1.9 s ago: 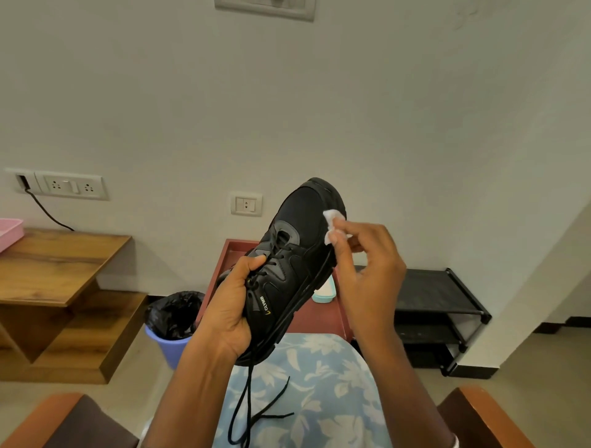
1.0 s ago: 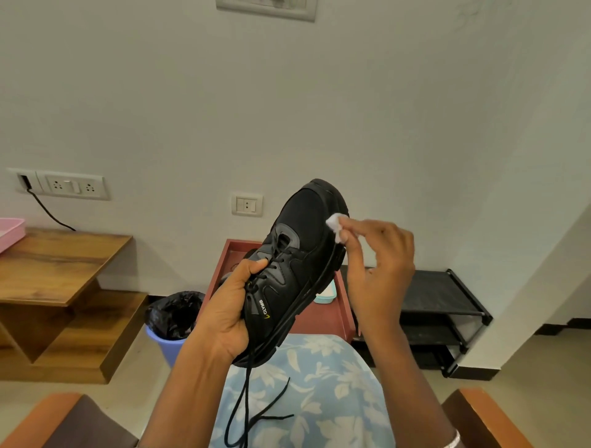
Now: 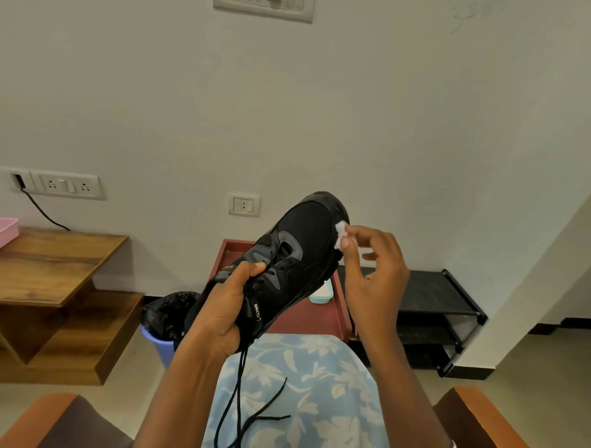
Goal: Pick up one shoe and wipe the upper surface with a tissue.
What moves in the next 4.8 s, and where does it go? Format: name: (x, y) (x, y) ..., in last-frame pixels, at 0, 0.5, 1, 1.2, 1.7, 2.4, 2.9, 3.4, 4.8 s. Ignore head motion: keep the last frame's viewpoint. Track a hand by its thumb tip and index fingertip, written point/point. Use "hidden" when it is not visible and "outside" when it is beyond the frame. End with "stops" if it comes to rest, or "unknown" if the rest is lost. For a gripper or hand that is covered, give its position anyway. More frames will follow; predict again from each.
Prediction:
black lace-up sneaker: (271, 266) (265, 261) (252, 264) (255, 266) (250, 267) (254, 270) stops
crumpled white tissue: (341, 234) (346, 232) (346, 225) (354, 232) (352, 234) (343, 239) (345, 245) (360, 250) (313, 256)
left hand: (268, 268)/(276, 272) (263, 262)/(268, 261) (270, 272)/(274, 263) (282, 275)/(281, 265) (284, 279)/(283, 274) (292, 283)/(287, 276) (294, 286)/(285, 273) (291, 284)/(285, 278) (294, 286)/(289, 288)
right hand: (350, 232)/(349, 227) (353, 235)/(353, 229) (359, 229)/(355, 217) (361, 232)/(357, 221) (361, 238)/(351, 228) (346, 243)/(336, 234) (355, 245)/(344, 238) (366, 252)/(359, 244) (340, 256)/(325, 247)

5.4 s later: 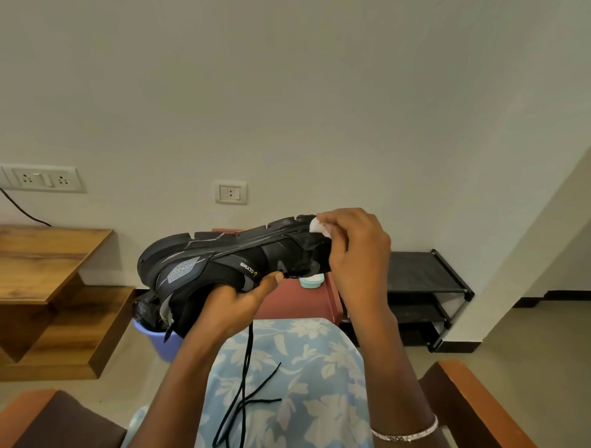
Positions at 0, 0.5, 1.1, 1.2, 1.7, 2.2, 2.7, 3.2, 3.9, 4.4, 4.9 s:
black lace-up sneaker: (242, 259) (257, 252) (237, 259) (240, 261) (241, 260) (241, 262) (243, 270) (247, 271) (248, 268) (253, 268) (259, 273)
crumpled white tissue: (319, 226) (349, 229) (323, 231) (302, 240) (274, 266) (258, 260) (259, 255) (261, 259) (293, 248) (266, 247) (270, 244)
left hand: (280, 272)/(276, 266) (271, 267)/(263, 253) (274, 271)/(269, 270) (278, 272)/(274, 276) (269, 242)/(289, 262) (263, 246)/(277, 293) (287, 268)/(294, 267) (289, 273)/(286, 293) (287, 274)/(287, 280) (285, 276)/(279, 301) (289, 285)/(280, 299)
right hand: (340, 224)/(328, 217) (354, 228)/(359, 218) (336, 234)/(325, 223) (309, 242)/(296, 232) (279, 252)/(269, 243) (274, 254)/(262, 246) (274, 248)/(256, 245) (275, 247)/(261, 245) (296, 242)/(291, 237) (277, 236)/(266, 230) (274, 235)/(275, 216)

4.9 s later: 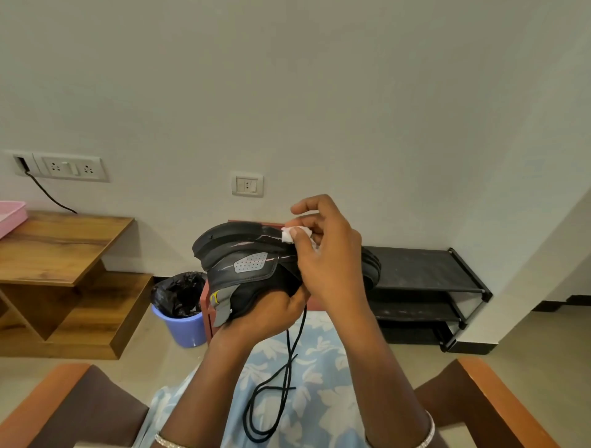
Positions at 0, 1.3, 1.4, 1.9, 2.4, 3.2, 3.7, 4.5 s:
black lace-up sneaker: (279, 263) (280, 264) (281, 264) (277, 261) (277, 263) (273, 264) (265, 259) (269, 261)
crumpled white tissue: (292, 235) (302, 249) (319, 253) (322, 253) (328, 252) (310, 253) (313, 251) (280, 245)
left hand: (308, 276)/(298, 289) (317, 276)/(315, 263) (318, 277)/(316, 271) (314, 275)/(312, 282) (333, 301)/(324, 283) (269, 236)/(318, 247) (254, 228)/(311, 240) (265, 240)/(308, 238)
right hand: (296, 225)/(298, 207) (312, 250)/(311, 240) (324, 250)/(321, 244) (325, 251)/(316, 246) (333, 250)/(321, 248) (312, 253)/(309, 242) (310, 249)/(314, 245) (294, 237)/(289, 233)

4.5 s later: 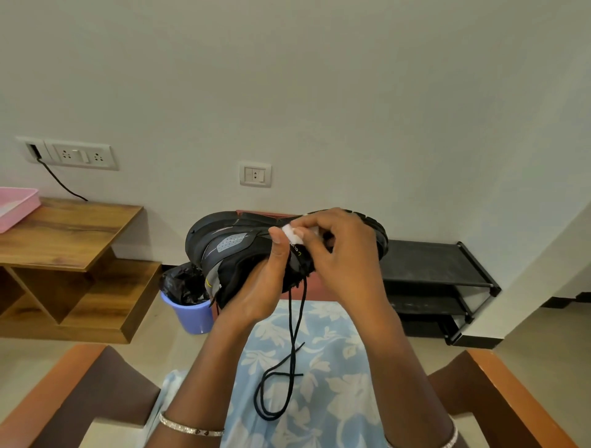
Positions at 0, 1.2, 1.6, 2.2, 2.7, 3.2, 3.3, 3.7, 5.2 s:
black lace-up sneaker: (281, 248) (285, 255) (289, 252) (280, 248) (279, 246) (279, 244) (276, 243) (277, 239) (287, 225)
crumpled white tissue: (292, 234) (284, 240) (334, 231) (299, 233) (283, 246) (281, 251) (295, 241) (281, 240) (310, 222)
left hand: (278, 226)/(320, 226) (296, 233)/(329, 237) (284, 225)/(327, 230) (266, 215)/(311, 217) (249, 216)/(310, 230) (244, 215)/(310, 234) (245, 211)/(306, 227) (243, 213)/(305, 231) (274, 235)/(295, 222)
right hand: (305, 226)/(300, 222) (291, 234)/(282, 234) (332, 231)/(330, 231) (315, 254)/(291, 220) (284, 254)/(283, 242) (286, 253)/(282, 241) (299, 243)/(298, 235) (281, 248)/(278, 237) (314, 222)/(323, 206)

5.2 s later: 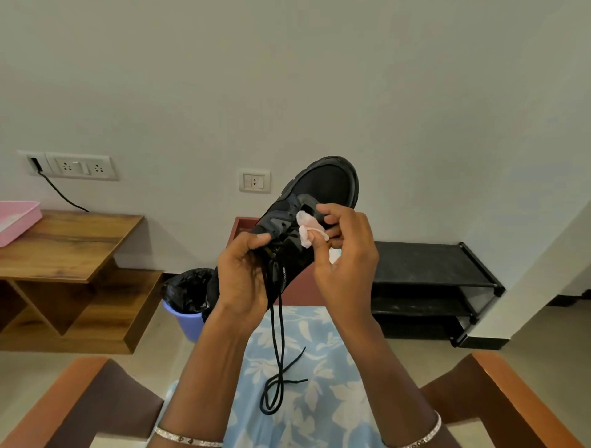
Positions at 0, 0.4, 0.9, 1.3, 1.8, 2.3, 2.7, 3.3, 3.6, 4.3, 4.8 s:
black lace-up sneaker: (286, 232) (293, 228) (298, 222) (294, 222) (290, 220) (294, 222) (292, 224) (260, 212) (239, 200) (262, 219) (312, 244)
crumpled white tissue: (309, 228) (307, 215) (303, 219) (293, 228) (295, 226) (302, 219) (286, 237) (314, 274) (275, 330) (331, 84) (262, 135)
left hand: (273, 242)/(293, 229) (292, 279)/(302, 226) (290, 252)/(313, 220) (262, 214)/(308, 212) (261, 215)/(300, 212) (270, 218)/(302, 213) (262, 218)/(298, 217) (221, 204)/(258, 193) (197, 189)/(233, 173) (259, 222)/(268, 200) (310, 242)/(318, 234)
right hand: (313, 228)/(321, 212) (310, 218)/(312, 213) (306, 215)/(309, 209) (301, 224)/(302, 226) (306, 221)/(309, 222) (310, 218)/(312, 213) (293, 233)/(291, 226) (314, 277)/(312, 269) (276, 336)/(267, 327) (339, 85)/(332, 75) (266, 131)/(261, 128)

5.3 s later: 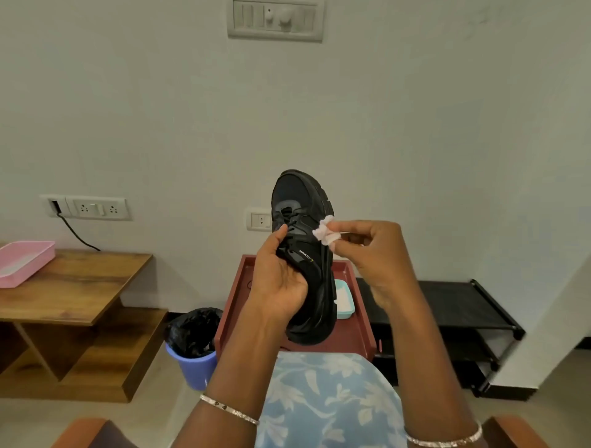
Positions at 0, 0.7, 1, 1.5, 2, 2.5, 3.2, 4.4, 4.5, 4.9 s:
black lace-up sneaker: (304, 252) (312, 260) (310, 258) (302, 262) (293, 260) (295, 260) (286, 265) (281, 260) (280, 263) (276, 260)
crumpled white tissue: (326, 231) (306, 247) (310, 263) (318, 265) (312, 268) (317, 272) (325, 296) (277, 272) (275, 282) (289, 284)
left hand: (291, 229)/(315, 227) (305, 251)/(325, 245) (302, 253)/(327, 250) (311, 260)/(329, 255) (293, 253)/(306, 247) (292, 255)/(302, 245) (282, 259)/(292, 245) (271, 253)/(297, 247) (269, 254)/(298, 253) (262, 250)/(285, 243)
right hand: (329, 242)/(329, 225) (306, 248)/(310, 244) (310, 259)/(314, 255) (324, 262)/(323, 253) (314, 271)/(310, 253) (320, 263)/(320, 255) (326, 297)/(325, 287) (277, 270)/(276, 263) (275, 288)/(269, 281) (293, 292)/(290, 286)

